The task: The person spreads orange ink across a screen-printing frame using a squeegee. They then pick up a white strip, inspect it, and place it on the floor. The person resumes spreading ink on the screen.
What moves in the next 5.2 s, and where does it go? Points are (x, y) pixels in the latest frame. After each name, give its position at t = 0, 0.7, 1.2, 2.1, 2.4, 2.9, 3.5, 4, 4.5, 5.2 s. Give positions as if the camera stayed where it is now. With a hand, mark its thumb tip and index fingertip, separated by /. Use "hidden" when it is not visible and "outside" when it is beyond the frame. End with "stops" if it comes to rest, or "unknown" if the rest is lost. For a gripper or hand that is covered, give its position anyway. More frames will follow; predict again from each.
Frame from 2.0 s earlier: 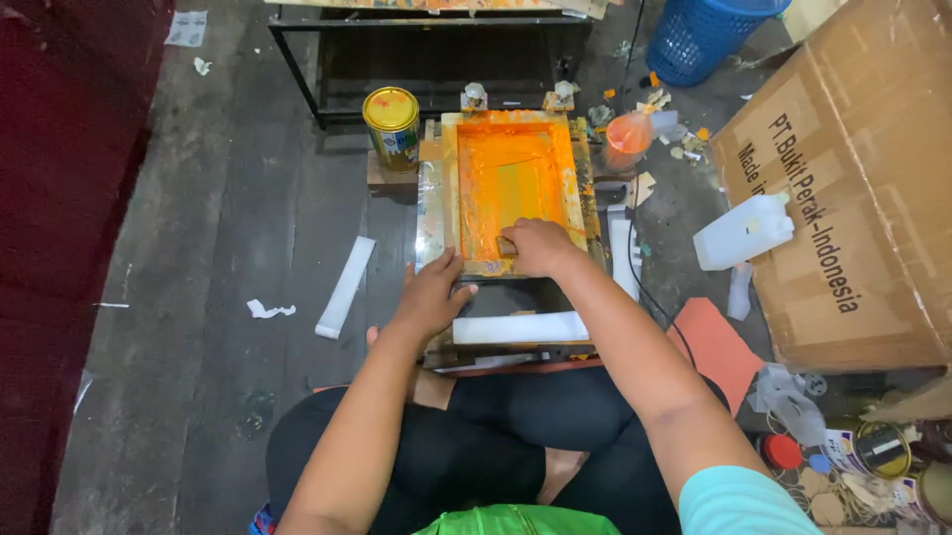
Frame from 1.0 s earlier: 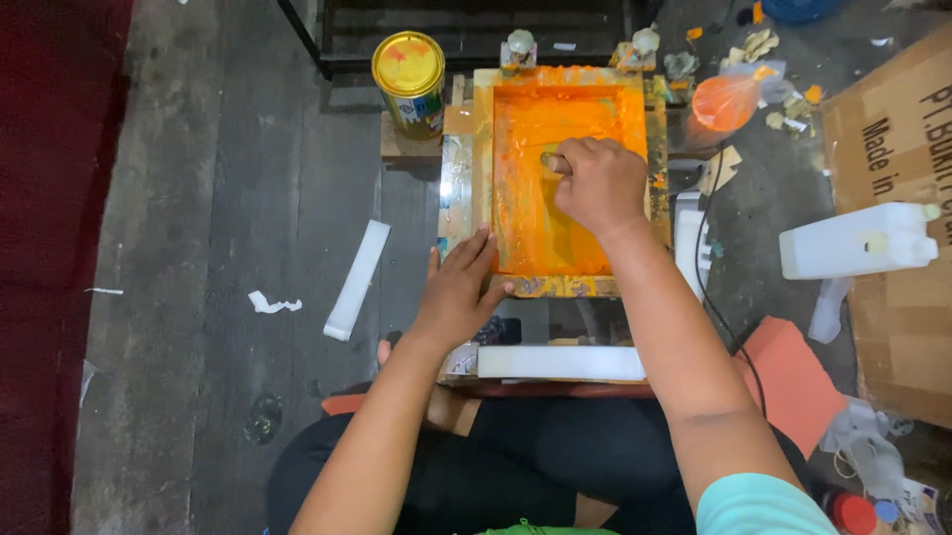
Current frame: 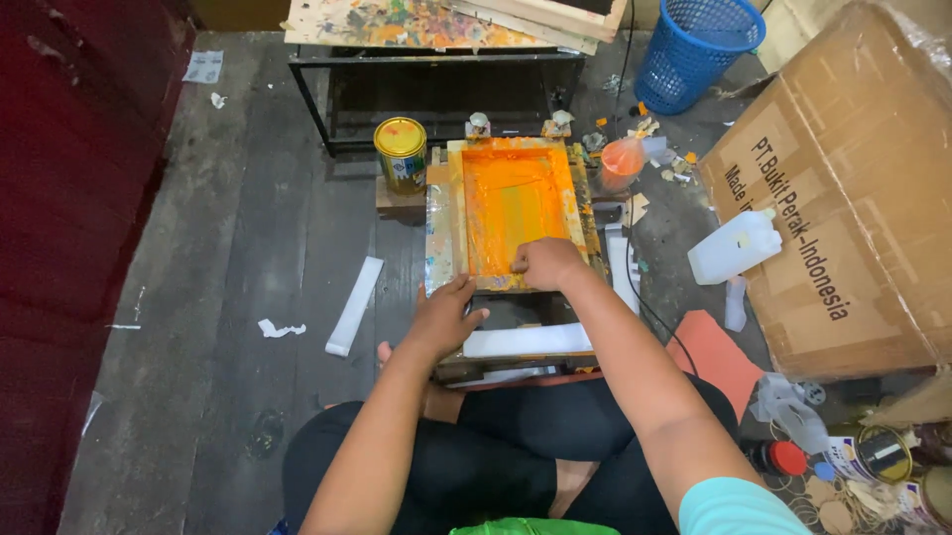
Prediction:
wooden squeegee: (528, 263) (519, 214) (515, 229) (525, 275) (521, 251) (514, 226) (521, 273) (512, 206) (515, 254) (528, 247)
left hand: (485, 310)/(476, 282) (489, 290)/(475, 259) (491, 290)/(474, 258) (488, 310)/(476, 278) (489, 301)/(476, 269) (488, 290)/(470, 256) (487, 310)/(473, 280) (486, 290)/(470, 258) (484, 305)/(469, 272) (490, 309)/(475, 276)
right hand: (532, 276)/(518, 260) (523, 223)/(515, 217) (528, 243)/(508, 220) (533, 291)/(515, 265) (526, 260)/(514, 253) (518, 245)/(505, 215) (524, 286)/(510, 262) (513, 221)/(511, 213) (519, 269)/(510, 250) (535, 251)/(519, 250)

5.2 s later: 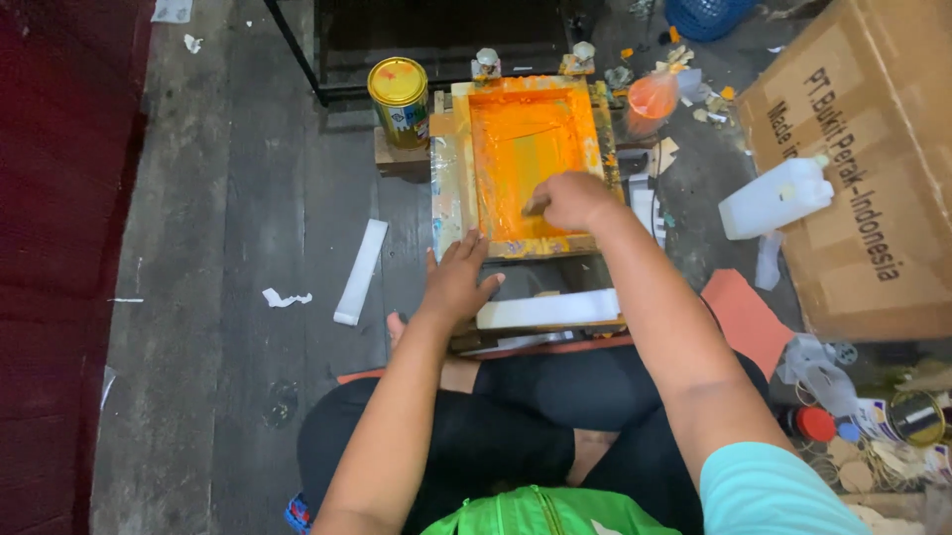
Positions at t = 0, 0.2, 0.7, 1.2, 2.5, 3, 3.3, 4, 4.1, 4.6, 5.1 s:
wooden squeegee: (543, 205) (531, 158) (534, 223) (534, 238) (535, 237) (535, 224) (522, 166) (531, 241) (529, 242) (534, 232) (516, 188)
left hand: (502, 275)/(485, 239) (501, 262)/(483, 223) (496, 267)/(478, 229) (498, 285)/(481, 249) (495, 292)/(479, 256) (496, 270)/(480, 234) (496, 254)/(478, 221) (493, 281)/(477, 244) (494, 286)/(478, 249) (497, 268)/(481, 231) (496, 259)/(479, 220)
right hand: (551, 210)/(533, 208) (537, 171)/(526, 159) (540, 239)/(529, 227) (545, 257)/(527, 229) (538, 261)/(528, 228) (538, 231)/(529, 224) (519, 179)/(522, 173) (535, 257)/(525, 232) (533, 259)/(526, 231) (541, 238)/(529, 234) (515, 207)/(513, 179)

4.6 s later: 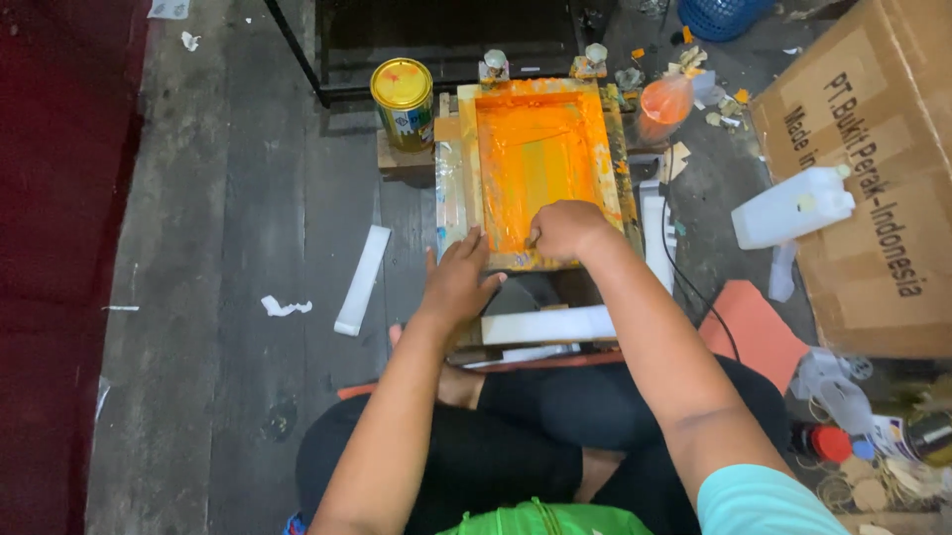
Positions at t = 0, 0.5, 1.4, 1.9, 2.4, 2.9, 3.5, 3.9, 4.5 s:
wooden squeegee: (541, 238) (523, 191) (538, 248) (530, 180) (538, 248) (541, 249) (534, 187) (541, 246) (544, 244)
right hand: (548, 244)/(536, 239) (521, 211)/(519, 181) (547, 270)/(533, 240) (530, 194)/(525, 175) (542, 267)/(534, 258) (546, 267)/(532, 238) (539, 199)/(526, 184) (543, 261)/(534, 254) (552, 254)/(532, 243)

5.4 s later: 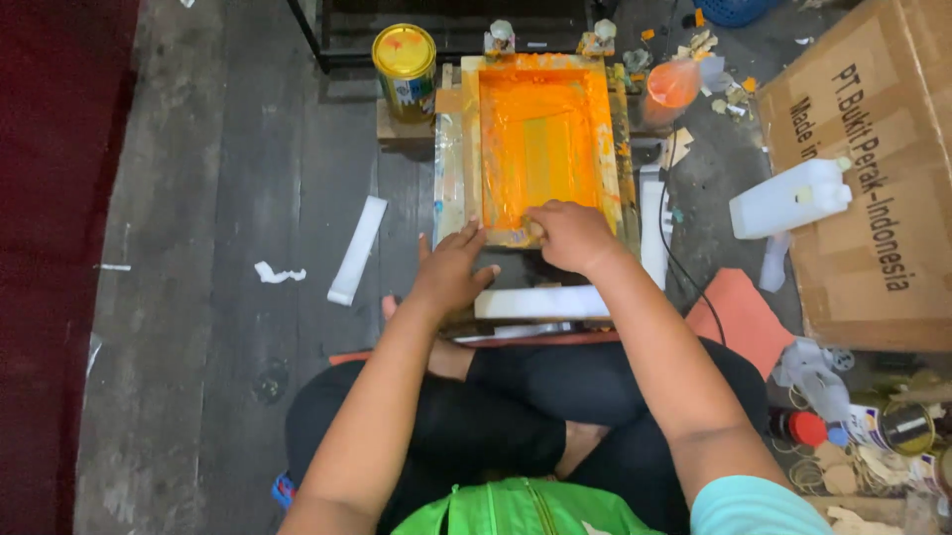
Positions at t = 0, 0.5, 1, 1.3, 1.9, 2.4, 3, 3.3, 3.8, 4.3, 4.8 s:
wooden squeegee: (543, 227) (596, 211) (588, 221) (586, 216) (610, 180) (619, 168) (613, 170) (604, 187) (590, 207) (604, 215) (604, 215)
wooden screen-printing frame with orange ink: (540, 149) (540, 149) (541, 150) (542, 150) (544, 132) (550, 125) (548, 127) (545, 134) (537, 148) (548, 144) (548, 144)
translucent white strip: hidden hidden hidden hidden (551, 234) (552, 232) (536, 234) (535, 232) (536, 231) (555, 229) (583, 266)
left hand: (496, 269)/(484, 230) (492, 264)/(484, 232) (478, 235)/(467, 212) (468, 239)/(464, 211) (495, 251)/(491, 239) (541, 254)/(537, 231) (492, 270)/(499, 264) (447, 261)/(454, 254) (458, 263)/(462, 254) (469, 253)/(469, 249) (504, 266)/(503, 263)
right hand: (551, 241)/(528, 216) (595, 231)/(574, 197) (580, 244)/(566, 208) (566, 245)/(570, 203) (570, 216)/(580, 200) (574, 206)/(594, 179) (571, 208)/(592, 180) (570, 222)/(585, 193) (560, 247)/(566, 219) (537, 277)/(544, 209) (522, 270)/(505, 251)

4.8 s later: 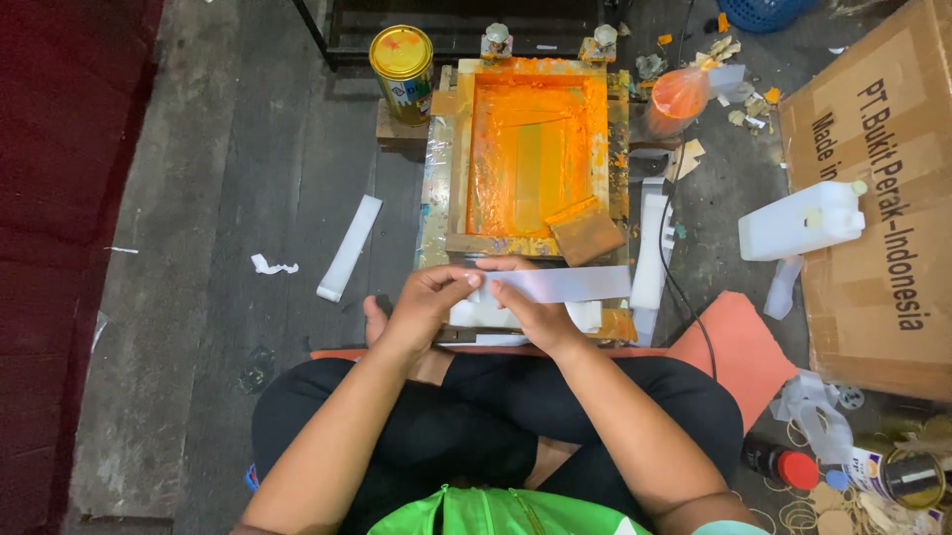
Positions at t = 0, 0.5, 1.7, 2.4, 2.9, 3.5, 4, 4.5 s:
translucent white strip: (550, 284) (560, 283) (498, 266) (452, 252) (441, 250) (414, 279) (457, 255) (478, 242)
left hand: (479, 276)/(480, 273) (490, 283)/(489, 283) (422, 251)/(423, 256) (378, 237)/(380, 246) (424, 252)/(445, 227) (490, 274)/(484, 282) (450, 260)/(464, 262) (410, 236)/(423, 240)
right hand: (492, 282)/(480, 261) (490, 282)/(480, 271) (512, 267)/(503, 246) (520, 261)/(511, 239) (530, 257)/(515, 238) (497, 284)/(483, 262) (539, 257)/(528, 240) (560, 248)/(549, 232)

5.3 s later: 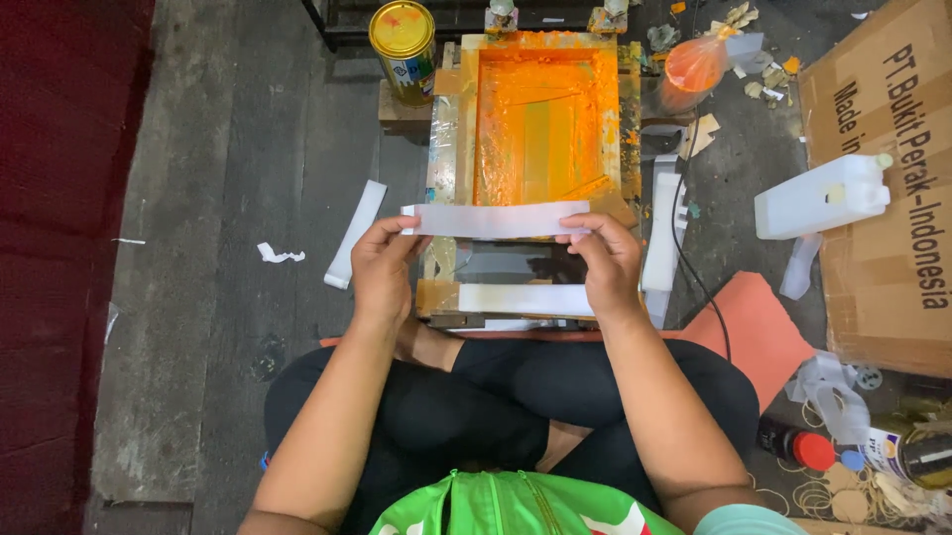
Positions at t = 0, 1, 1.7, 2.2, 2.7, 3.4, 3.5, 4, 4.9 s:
translucent white strip: (495, 221) (504, 250) (506, 249) (578, 279) (612, 294) (568, 282) (548, 279) (514, 268) (499, 261)
left hand: (416, 229)/(414, 218) (435, 262)/(428, 248) (433, 255)/(424, 243) (490, 287)/(475, 276) (535, 299)/(520, 282) (474, 281)/(453, 267) (451, 274)/(421, 269) (414, 268)/(378, 265) (552, 272)/(539, 216)
right hand: (574, 235)/(563, 222) (564, 252)/(573, 234) (561, 252)/(601, 213) (559, 281)/(548, 251) (558, 299)/(547, 272) (578, 283)/(566, 255) (585, 279)/(574, 252) (581, 267)/(575, 242) (601, 258)/(586, 231)

